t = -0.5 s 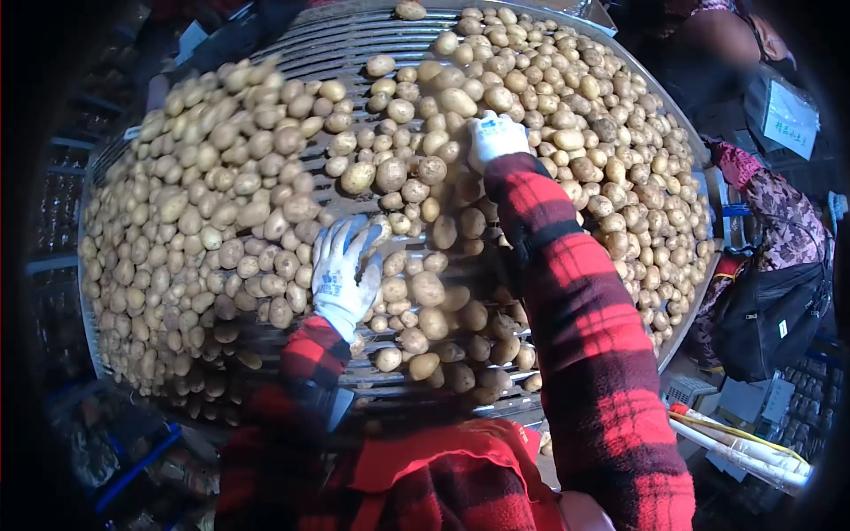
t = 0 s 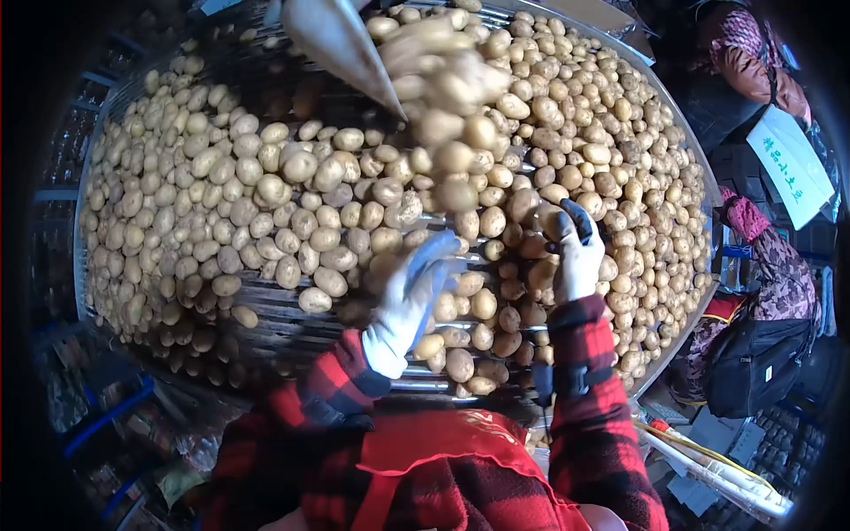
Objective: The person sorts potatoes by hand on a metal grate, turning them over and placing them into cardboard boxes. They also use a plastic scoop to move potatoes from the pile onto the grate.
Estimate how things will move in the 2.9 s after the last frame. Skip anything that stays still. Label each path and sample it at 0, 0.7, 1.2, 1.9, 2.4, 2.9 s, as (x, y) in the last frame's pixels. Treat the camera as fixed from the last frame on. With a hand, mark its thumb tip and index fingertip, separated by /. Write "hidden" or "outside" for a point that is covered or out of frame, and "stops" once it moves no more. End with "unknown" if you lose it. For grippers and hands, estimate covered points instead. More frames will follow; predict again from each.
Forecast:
oval yellow potato: hidden (368, 318) (403, 332) (388, 312) (428, 363) (510, 414)
large round pale potato: hidden hidden hidden (419, 269) (466, 324) (541, 387)
left hand: (438, 266)/(449, 242) (361, 281)/(378, 297) (404, 295)/(426, 284) (393, 265)/(427, 247) (436, 304)/(480, 310) (535, 383)/(551, 376)
right hand: (552, 218)/(552, 204) (435, 226)/(436, 198) (467, 196)/(467, 163) (469, 140)/(478, 129) (565, 367)/(542, 341) (571, 462)/(582, 448)

